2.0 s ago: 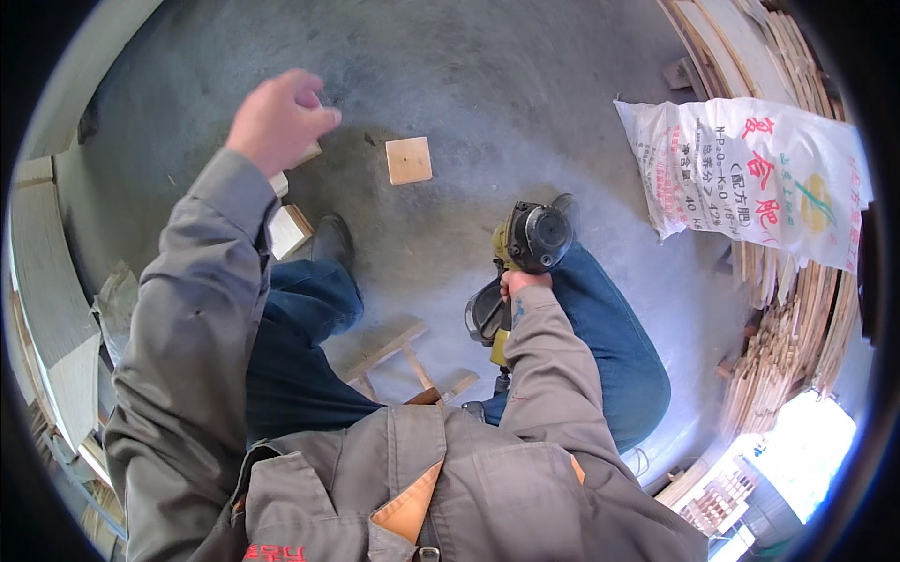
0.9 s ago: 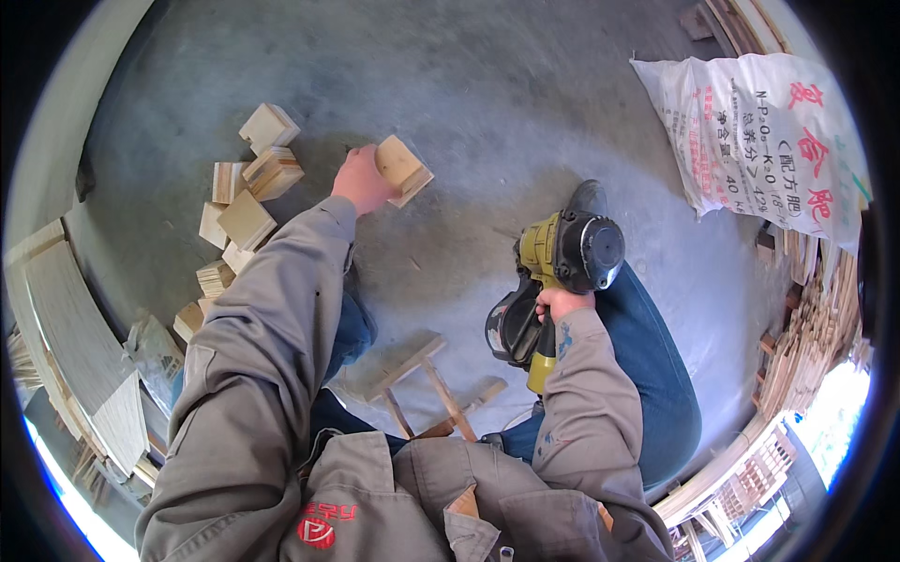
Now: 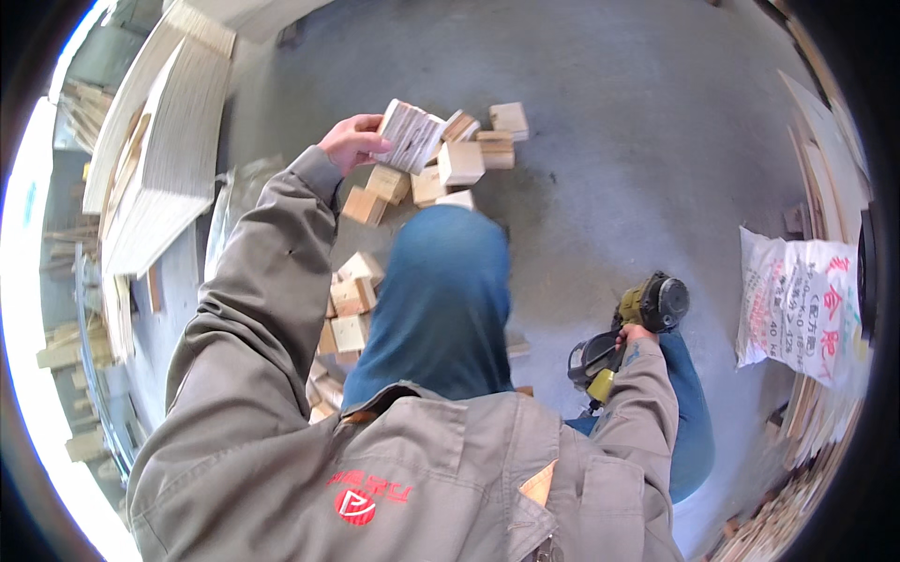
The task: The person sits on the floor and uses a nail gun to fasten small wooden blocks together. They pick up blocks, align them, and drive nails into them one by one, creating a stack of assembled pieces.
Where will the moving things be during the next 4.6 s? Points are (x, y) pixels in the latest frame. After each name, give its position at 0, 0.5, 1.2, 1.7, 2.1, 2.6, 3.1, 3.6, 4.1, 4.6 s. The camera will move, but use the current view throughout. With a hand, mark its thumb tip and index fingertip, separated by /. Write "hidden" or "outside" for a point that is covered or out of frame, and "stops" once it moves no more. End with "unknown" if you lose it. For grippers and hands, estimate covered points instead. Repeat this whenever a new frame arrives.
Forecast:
yellow-green and black coil nail gun: (640, 320) (638, 322) (643, 324) (639, 324) (637, 328) (636, 327) (631, 323) (630, 325) (626, 319) (622, 289)
layered wooden block with orange-tan face: (411, 136) (347, 264) (401, 307) (408, 307) hidden hidden hidden hidden hidden hidden
layered wooden block with pale face: (456, 201) (456, 201) (456, 201) (456, 201) (456, 201) (462, 207) (501, 208) (555, 209) stops
left hand: (384, 142)/(396, 124) (350, 282)/(329, 258) (396, 323)/(392, 290) (411, 301)/(403, 268) (447, 246)/(443, 201) (450, 231)/(449, 196) (494, 215)/(487, 205) (548, 225)/(544, 187) (480, 187)/(470, 182) (512, 104)/(507, 72)
right hand: (622, 327)/(621, 330) (621, 332)/(620, 334) (621, 337)/(620, 341) (615, 341)/(614, 343) (616, 344)/(616, 344) (615, 345)/(618, 344) (611, 342)/(613, 342) (608, 343)/(609, 345) (601, 338)/(604, 338) (602, 315)/(604, 314)

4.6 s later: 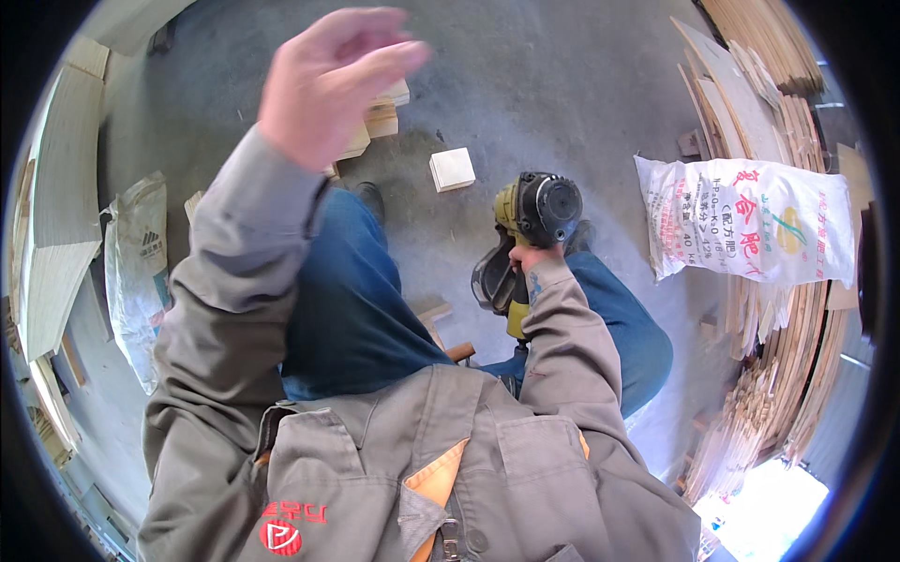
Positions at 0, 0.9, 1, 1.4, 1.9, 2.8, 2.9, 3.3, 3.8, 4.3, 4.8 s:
yellow-green and black coil nail gun: (527, 228) (480, 164) (491, 165) (536, 187) (529, 250) (528, 251) (529, 251) (533, 250) (532, 251) (532, 250) (527, 241)
layered wooden block with pale face: (451, 170) (451, 170) (451, 170) (451, 170) (451, 170) (448, 167) (447, 167) (433, 140) (452, 156) (447, 173) (451, 171)
left hand: (410, 49)/(401, 20) (400, 37)/(372, 25) (402, 37)/(374, 25) (408, 46)/(379, 32) (418, 94)/(396, 75) (438, 190)/(438, 161) (436, 184)/(436, 158) (425, 157)/(415, 126) (436, 164)/(431, 156) (424, 170)/(417, 167) (461, 94)/(453, 86)
right hand: (513, 257)/(514, 255) (479, 195)/(481, 194) (482, 195)/(483, 193) (519, 214)/(522, 211) (513, 268)/(515, 270) (512, 272)/(514, 272) (513, 272)/(515, 272) (519, 271)/(521, 270) (518, 272)/(520, 271) (518, 270)/(518, 270) (510, 262)/(512, 265)

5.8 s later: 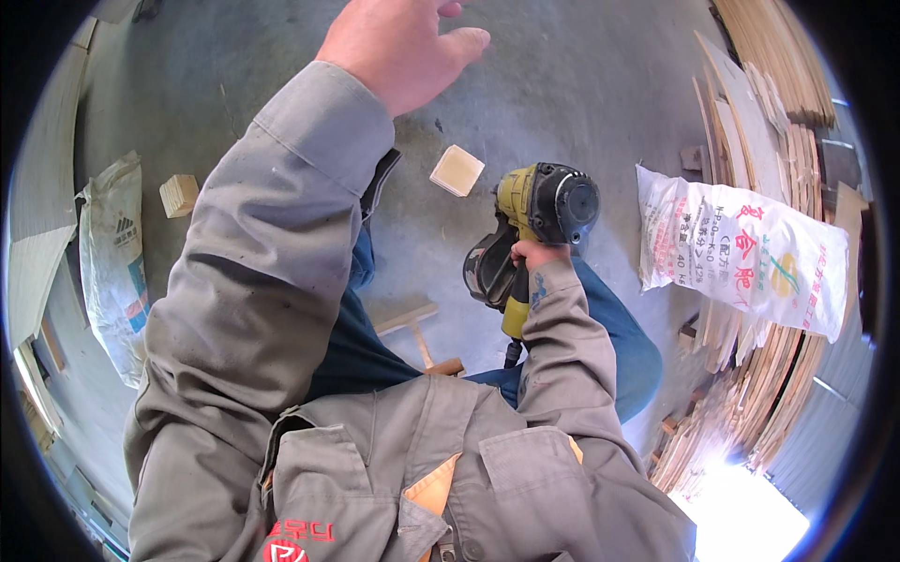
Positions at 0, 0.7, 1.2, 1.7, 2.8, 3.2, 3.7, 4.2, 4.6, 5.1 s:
yellow-green and black coil nail gun: (534, 221) (501, 190) (537, 229) (528, 263) (538, 269) (534, 262) (535, 250) stops
layered wooden block with pale face: (457, 171) (457, 171) (457, 171) (457, 171) (466, 171) (461, 147) (305, 16) (232, 301) (228, 315) (231, 304)
left hand: (477, 38)/(459, 1) (428, 8)/outside (436, 23)/outside (458, 81)/(444, 52) (466, 191)/(458, 145) (460, 164)/(453, 120) (302, 36)/outside (239, 318)/(207, 273) (237, 330)/(202, 298) (239, 310)/(197, 286)
right hand: (515, 248)/(516, 250) (488, 220)/(490, 214) (515, 250)/(518, 253) (509, 282)/(510, 282) (516, 287)/(518, 285) (519, 284)/(521, 282) (524, 268)/(524, 270) (522, 270)/(522, 272) (521, 269)/(521, 270) (516, 275)/(516, 274)

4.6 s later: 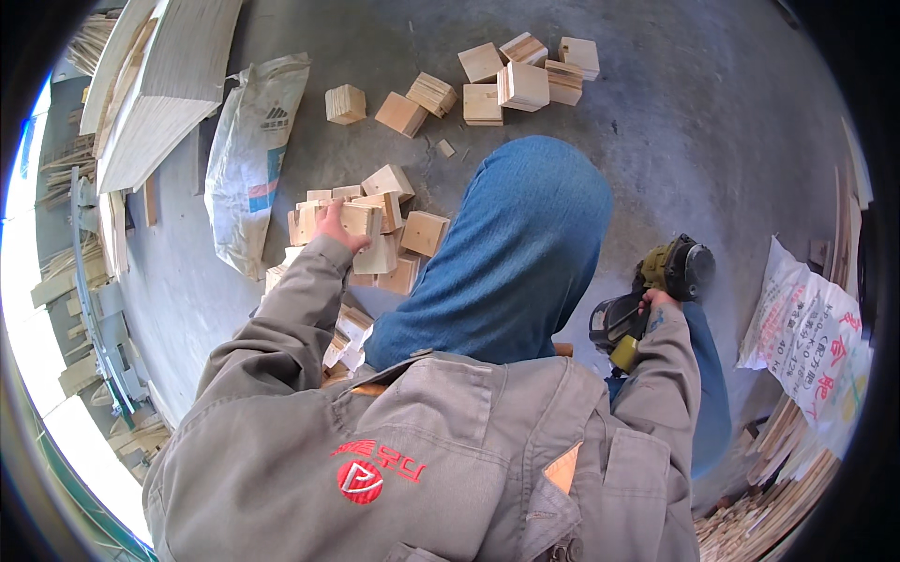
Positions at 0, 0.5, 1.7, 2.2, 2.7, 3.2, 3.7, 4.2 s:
yellow-green and black coil nail gun: (665, 280) (663, 280) (656, 289) (653, 289) (655, 283) (660, 274) (658, 273) (663, 196)
layered wooden block with cream face: (523, 86) (523, 86) (524, 97) (601, 146) (603, 157) stops
left hand: (363, 239)/(340, 198) (375, 221)/(341, 185) (502, 113)/(509, 75) (575, 159)/(588, 119) (540, 131)/(532, 102) (667, 76)/(682, 37) outside outside
right hand: (647, 293)/(647, 294) (641, 296)/(641, 295) (634, 302)/(633, 304) (634, 304)/(635, 305) (634, 297)/(635, 300) (636, 290)/(636, 295) (635, 294)/(635, 296) (643, 223)/(644, 227)

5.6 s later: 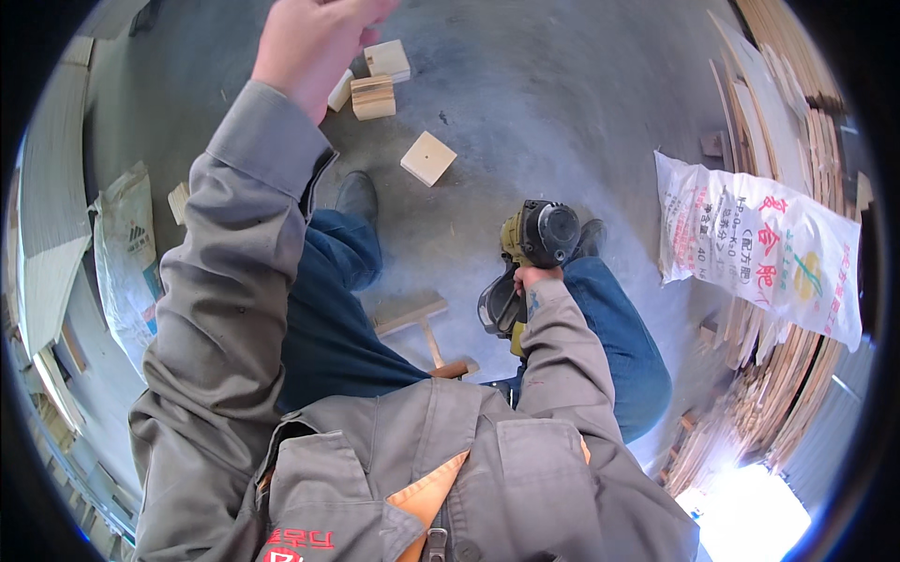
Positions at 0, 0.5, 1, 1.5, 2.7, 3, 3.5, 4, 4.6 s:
yellow-green and black coil nail gun: (532, 250) (516, 245) (518, 251) (521, 250) (521, 250) (522, 249) (527, 238) (530, 243) (532, 205)
layered wooden block with cream face: (429, 159) (433, 158) (428, 160) (413, 140) (452, 171) stops
left hand: outside (429, 175)/(417, 139) (429, 180)/(422, 145) (419, 153)/(396, 121) (428, 164)/(429, 174) (424, 126)/(419, 132) outside outside outside
right hand: (515, 272)/(517, 276) (503, 272)/(505, 274) (503, 274)/(507, 265) (508, 271)/(512, 262) (508, 275)/(511, 265) (505, 274)/(509, 267) (509, 266)/(511, 269) (513, 268)/(517, 269) (515, 233)/(518, 235)

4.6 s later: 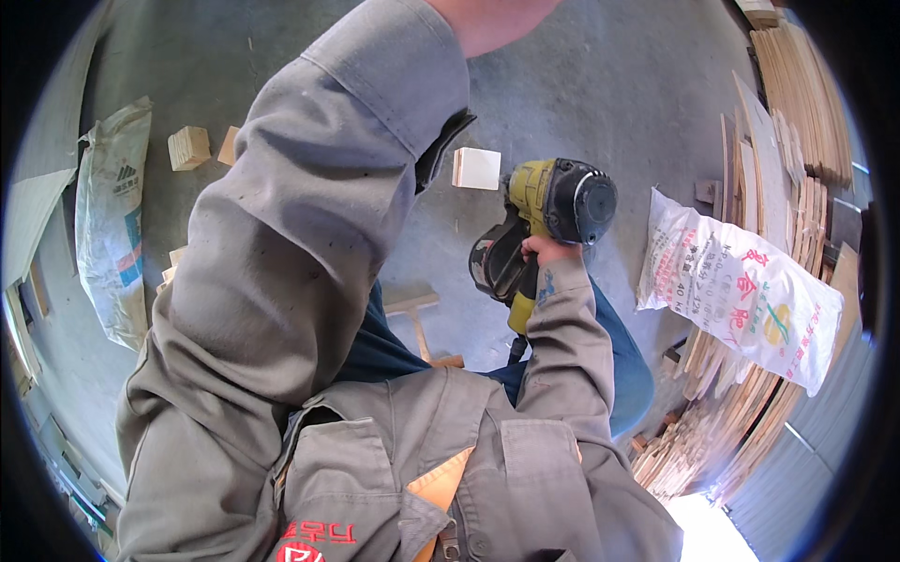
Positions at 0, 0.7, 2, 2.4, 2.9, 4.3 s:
yellow-green and black coil nail gun: (546, 218) (527, 197) (535, 200) (548, 253) (536, 263) (543, 263)
layered wooden block with cream face: (477, 169) (477, 169) (477, 169) (477, 169) (477, 169) (525, 108)
left hand: outside outside outside (564, 7)/outside (474, 86)/(463, 61) (510, 108)/(509, 90)
right hand: (525, 241)/(527, 244) (509, 224)/(508, 221) (516, 226)/(518, 228) (526, 271)/(528, 271) (513, 278)/(514, 281) (517, 277)/(518, 278)

